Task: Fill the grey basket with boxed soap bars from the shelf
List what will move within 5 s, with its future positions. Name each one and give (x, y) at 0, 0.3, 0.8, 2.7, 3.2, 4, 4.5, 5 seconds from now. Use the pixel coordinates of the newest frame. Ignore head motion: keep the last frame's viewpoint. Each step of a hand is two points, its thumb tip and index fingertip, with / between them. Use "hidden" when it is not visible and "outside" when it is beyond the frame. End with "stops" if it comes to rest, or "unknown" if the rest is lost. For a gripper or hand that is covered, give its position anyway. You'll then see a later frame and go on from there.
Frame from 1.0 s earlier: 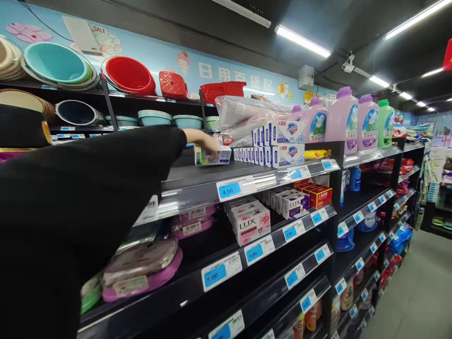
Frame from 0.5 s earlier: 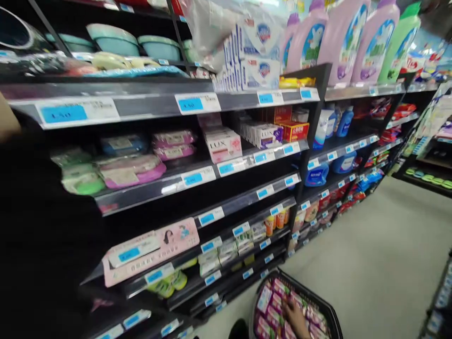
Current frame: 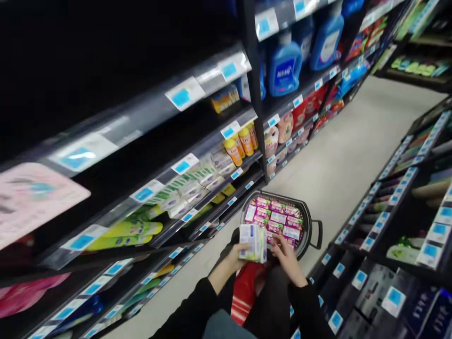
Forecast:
white and yellow soap box: (260, 244) (265, 243) (264, 231) (261, 202) (259, 203) (262, 203) (263, 203) (257, 211)
white and green soap box: (248, 242) (260, 251) (246, 236) (238, 221) stops
left hand: (253, 248)/(258, 239) (266, 248)/(259, 241) (244, 226)/(247, 230) (235, 215)/(240, 216) stops
right hand: (273, 244)/(271, 237) (266, 245)/(267, 244) (260, 226)/(254, 228) (258, 205)/(263, 202) (257, 210)/(261, 198) (262, 209)/(259, 198) (259, 210)/(265, 200) (254, 216)/(262, 208)

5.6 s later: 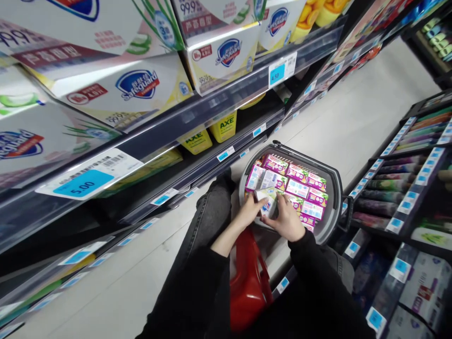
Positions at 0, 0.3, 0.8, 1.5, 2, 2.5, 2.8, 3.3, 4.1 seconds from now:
white and green soap box: (266, 202) (286, 191) (283, 181) stops
white and yellow soap box: hidden hidden hidden hidden hidden hidden hidden outside (280, 201)
left hand: (269, 198)/(263, 192) (277, 202)/(274, 187) (264, 191)/(272, 171) (262, 190)/(270, 169) (254, 213)/(256, 195) (245, 219)/(246, 215) (245, 219)/(246, 214) (249, 214)/(249, 211) (250, 216)/(248, 212)
right hand: (261, 216)/(273, 191) (286, 201)/(289, 183) (288, 189)/(284, 174) (282, 190)/(281, 173) (278, 142)/(277, 110) unknown

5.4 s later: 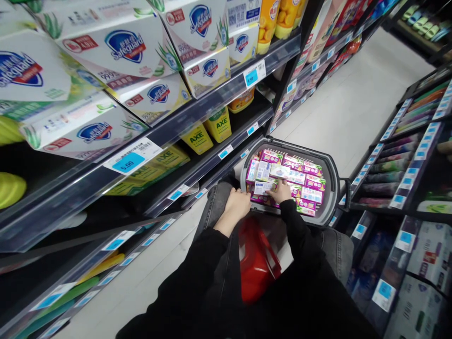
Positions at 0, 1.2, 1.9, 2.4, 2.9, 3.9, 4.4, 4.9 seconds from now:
white and green soap box: hidden hidden hidden hidden hidden (299, 202) (282, 184) (281, 182)
left hand: (249, 203)/(248, 200) (249, 205)/(247, 200) (160, 175)/(161, 160) unknown
right hand: (268, 191)/(274, 181) (266, 194)/(271, 183) (275, 209)/(274, 205) (282, 210)/(281, 209) (282, 210)/(280, 209) (293, 203)/(295, 206) (281, 191)/(282, 193) (281, 189)/(283, 192)

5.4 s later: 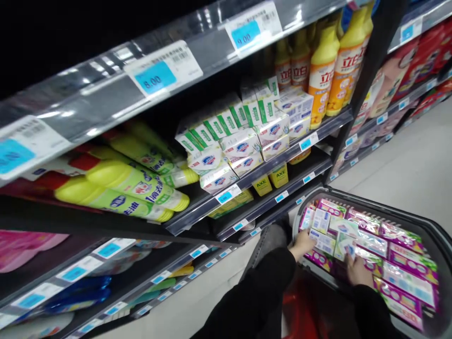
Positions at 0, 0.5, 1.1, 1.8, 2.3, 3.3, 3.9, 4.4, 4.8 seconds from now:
white and yellow soap box: hidden (184, 144) (174, 197) (351, 306) (385, 308) (372, 257) (376, 263) (375, 266) (374, 269)
left hand: (316, 245)/(313, 234) (193, 153)/(162, 138) (143, 211)/(152, 183) (319, 281)/(322, 261) (341, 271)/(345, 259) (315, 240)/(316, 236) (317, 241)/(318, 236) (216, 171)/(199, 152) (212, 141)/(203, 113)

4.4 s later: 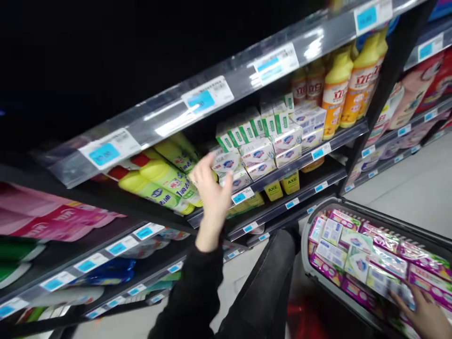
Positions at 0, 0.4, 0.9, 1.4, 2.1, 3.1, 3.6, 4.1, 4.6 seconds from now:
white and green soap box: (225, 139) (225, 135) (199, 164) (299, 289) (412, 326) (387, 255) (391, 260) stops
left hand: (236, 173)/(223, 156) (233, 146)/(227, 122) (195, 175)/(189, 158) (275, 259)/(293, 235) (387, 290)/(390, 274) (332, 236)/(332, 230) (334, 240)/(331, 226) (239, 148)/(225, 135) (247, 130)/(237, 122)

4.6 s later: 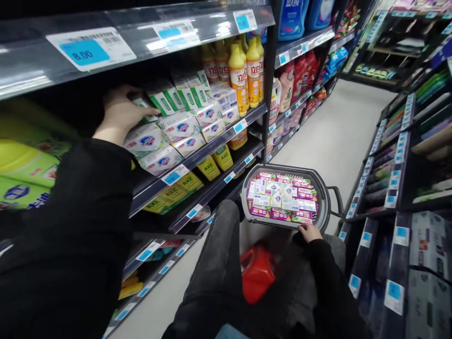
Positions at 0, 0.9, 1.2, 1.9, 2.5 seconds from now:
white and green soap box: (143, 105) (247, 203) (262, 251) (307, 192) (303, 189)
left hand: (158, 106)/(142, 97) (239, 194)/(241, 191) (268, 231)/(271, 231) (252, 199)/(251, 195) (260, 191)/(259, 187)
right hand: (294, 228)/(297, 228) (294, 223)/(293, 225) (297, 231)/(278, 234) (310, 187)/(308, 189) (300, 195)/(303, 186)

